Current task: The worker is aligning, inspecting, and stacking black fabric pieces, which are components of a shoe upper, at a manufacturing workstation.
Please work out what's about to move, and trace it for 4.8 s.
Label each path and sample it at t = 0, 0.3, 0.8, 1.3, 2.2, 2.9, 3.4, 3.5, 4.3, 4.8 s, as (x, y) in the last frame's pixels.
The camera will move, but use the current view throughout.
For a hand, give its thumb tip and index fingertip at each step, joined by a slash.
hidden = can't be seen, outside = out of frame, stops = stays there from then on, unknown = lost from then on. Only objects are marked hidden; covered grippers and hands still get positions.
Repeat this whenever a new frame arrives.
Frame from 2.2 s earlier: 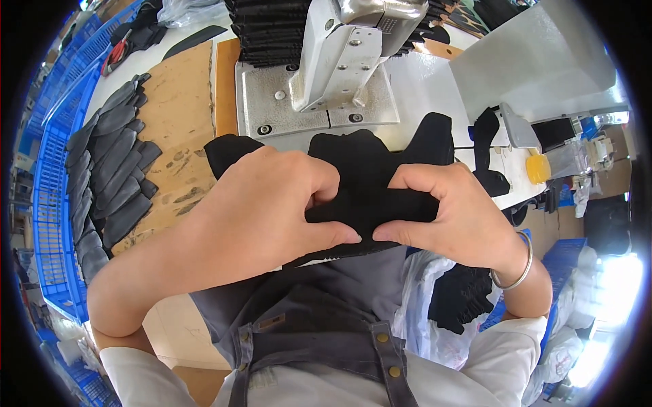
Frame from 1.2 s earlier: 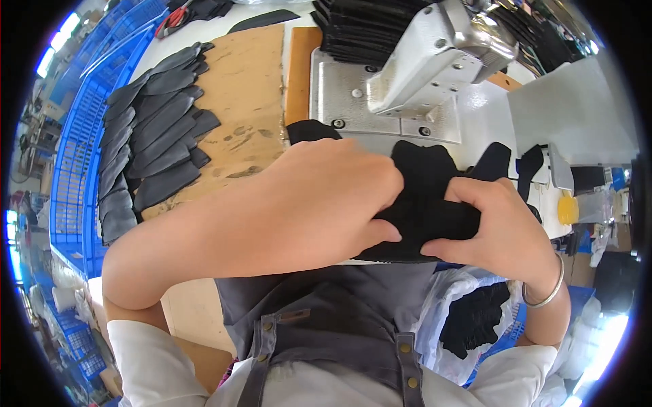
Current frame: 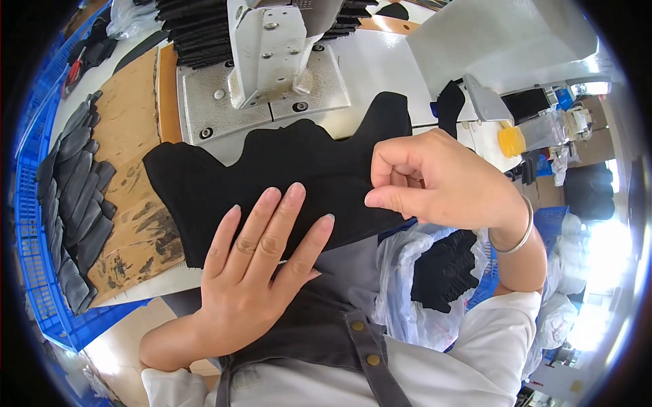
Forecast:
black oval reinforcement strip: (309, 207) (309, 202) (341, 221) (302, 216) hidden hidden hidden hidden hidden hidden
black oval reinforcement strip: hidden hidden hidden hidden hidden (79, 120) (84, 119) (88, 114) (297, 184) (327, 214)
left hand: (310, 270)/(318, 219) (301, 263)/(315, 215) (332, 274)/(335, 190) (250, 231)/(253, 163) outside (65, 140)/(64, 142) (69, 142)/(68, 132) (68, 140)/(70, 132) (272, 225)/(282, 226) (309, 236)/(279, 219)
right hand: (370, 203)/(393, 196) (370, 202)/(391, 191) (361, 225)/(352, 177) (364, 220)/(354, 171) (407, 161)/(413, 130) (421, 150)/(420, 126) (419, 151)/(418, 133) (418, 151)/(416, 133) (342, 94)/(252, 157) (345, 217)/(314, 186)

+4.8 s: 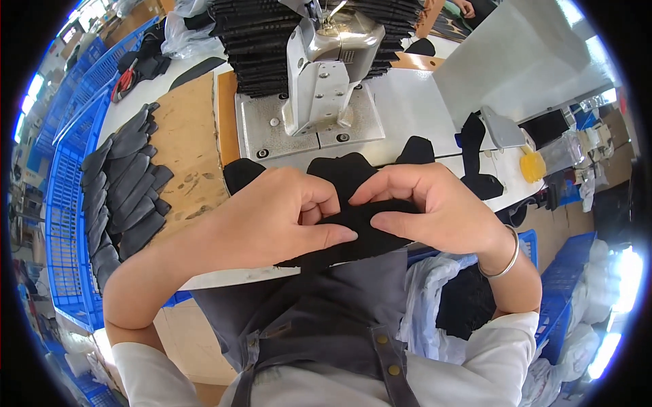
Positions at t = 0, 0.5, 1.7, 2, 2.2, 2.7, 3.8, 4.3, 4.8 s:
black fabric shoe upper panel: (344, 188) (344, 188) (332, 196) (328, 197) (328, 199) (324, 189) (348, 191) (346, 189) (112, 42)
black oval reinforcement strip: (362, 222) (357, 214) (340, 224) (338, 226) (339, 227) (358, 221) (357, 222) (381, 231) hidden
left hand: (346, 239)/(323, 225) (349, 233)/(314, 214) (321, 245)/(284, 228) (316, 239)/(280, 226) (317, 237)/(283, 226) (328, 271)/(331, 220) (343, 260)/(364, 230) (367, 267)/(373, 195) (70, 107)/(81, 58)
right hand: (376, 223)/(353, 199) (370, 236)/(360, 196) (368, 244)/(358, 199) (367, 242)/(357, 195) (367, 242)/(357, 195) (371, 244)/(361, 196) (410, 224)/(424, 210) (419, 228)/(407, 199) (431, 200)/(444, 165)

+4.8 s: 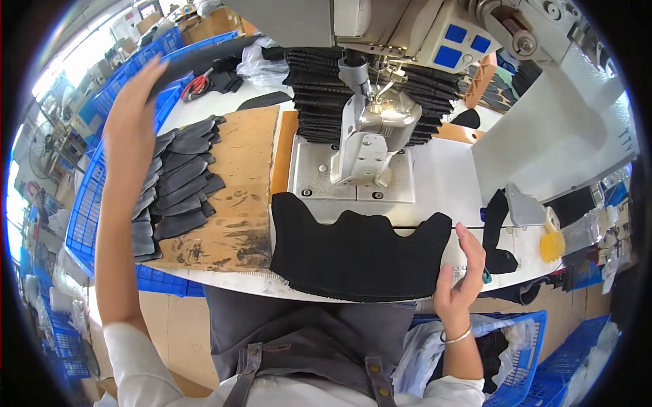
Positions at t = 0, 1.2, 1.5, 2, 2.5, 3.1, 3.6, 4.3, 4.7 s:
black oval reinforcement strip: hidden (192, 133) (196, 132) (198, 130) (216, 117) (221, 192) (423, 180) (410, 266) (373, 279)
black oval reinforcement strip: hidden hidden hidden hidden (209, 140) (207, 192) (206, 219) stops
left hand: (152, 98)/(170, 60) (183, 128)/(187, 123) (173, 158)/(181, 141) (177, 128)/(181, 127) (181, 107)/(187, 100) (213, 207)/(203, 174) (195, 250)/(205, 242) (188, 234)/(185, 220) (343, 292)/(321, 276)
right hand: (441, 265)/(458, 236) (458, 253)/(460, 236) (456, 255)/(459, 238) (457, 254)/(459, 239) (489, 259)/(495, 244) (215, 202)/(233, 205) (433, 181)/(443, 160) (407, 290)/(434, 263) (395, 288)/(411, 280)

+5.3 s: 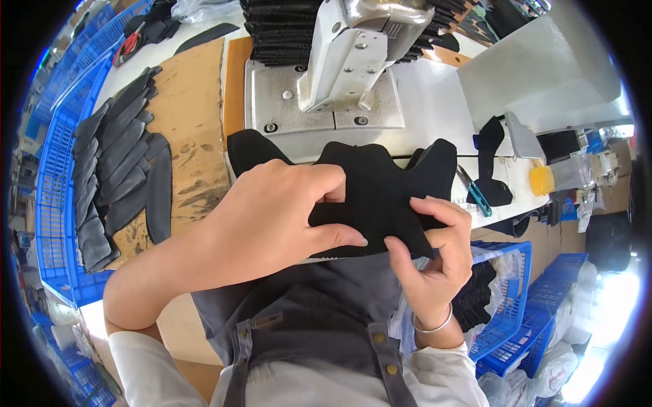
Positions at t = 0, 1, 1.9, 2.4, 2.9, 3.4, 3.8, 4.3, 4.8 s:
black fabric shoe upper panel: (359, 188) (358, 190) (349, 188) (345, 179) (349, 181) (349, 177) (364, 196) outside hidden
black oval reinforcement strip: (367, 224) (364, 223) (355, 222) (383, 221) (386, 227) (374, 233) (363, 229) hidden hidden
left hand: (353, 239)/(316, 205) (349, 243)/(321, 207) (318, 229)/(282, 211) (348, 276)/(369, 203) (339, 268)/(372, 206) (344, 264)/(364, 202) (305, 244)/(307, 166) unknown
right hand: (386, 241)/(416, 244) (386, 241)/(411, 239) (376, 244)/(416, 226) (413, 229)/(428, 238) (415, 226)/(429, 237) (382, 252)/(392, 195) (399, 240)/(418, 198) (455, 178)/(462, 154) (452, 170)/(451, 154)

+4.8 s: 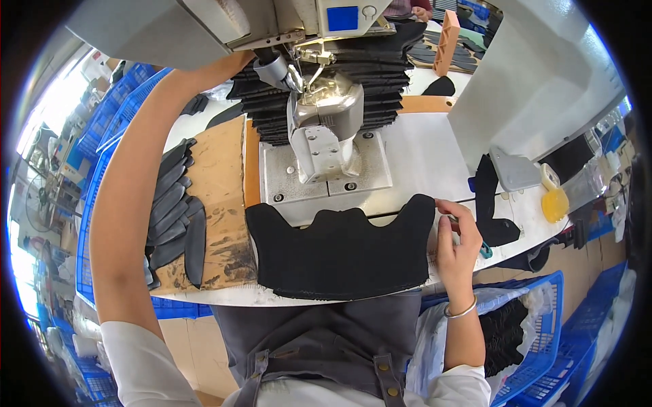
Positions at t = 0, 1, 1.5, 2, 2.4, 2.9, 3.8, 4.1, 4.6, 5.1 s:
tall stack of black shoe upper panels: (273, 102) (279, 87) (269, 82) (263, 105) (232, 147) (239, 136) (236, 119) (155, 102) (145, 86) (178, 107)
left hand: (228, 54)/(231, 45) (229, 64)/(234, 82) (280, 81)/(289, 100) (240, 91)/(269, 109) (184, 136)/(216, 147) (201, 132)/(222, 139) (208, 128)/(223, 116) (140, 115)/(161, 103) (135, 125)/(148, 115) (147, 131)/(162, 136)
right hand: (445, 219)/(442, 204) (453, 40)/(447, 38) (186, 128)/(173, 76) (209, 70)/(248, 62) (226, 104)/(245, 108) (261, 126)/(295, 103) (251, 98)/(260, 97) (139, 64)/(159, 55) (108, 67)/(133, 49) (156, 103)/(158, 87)

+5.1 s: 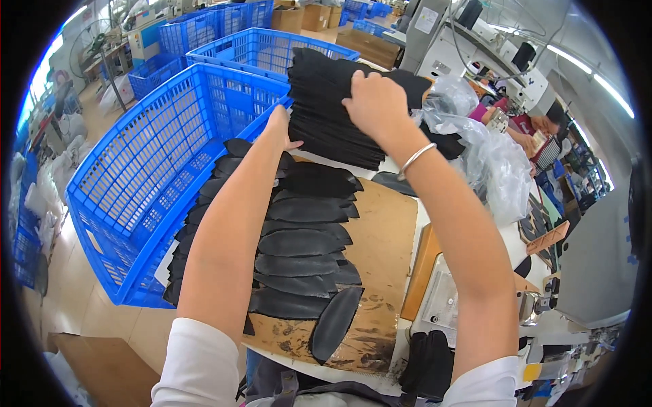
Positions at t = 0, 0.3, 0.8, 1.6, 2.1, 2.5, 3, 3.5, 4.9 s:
black oval reinforcement strip: (335, 324) (335, 324) (335, 324) (335, 324) (335, 343) (445, 382) (453, 384) stops
tall stack of black shoe upper panels: (338, 110) (348, 112) (343, 111) (355, 129) stops
left hand: (288, 101)/(291, 116) (297, 94)/(297, 104) (308, 45)/(299, 50) (319, 288)/(314, 284) (298, 338)/(306, 331) (431, 388)/(413, 382) (444, 387)/(429, 374) (440, 388)/(432, 378) (435, 383)/(428, 377)
right hand: (349, 101)/(364, 87) (358, 101)/(370, 80) (369, 77)/(370, 72) (353, 305)/(354, 291) (313, 385)/(314, 374) (465, 390)/(475, 383) (458, 393)/(471, 371) (455, 395)/(467, 371) (449, 395)/(471, 359)

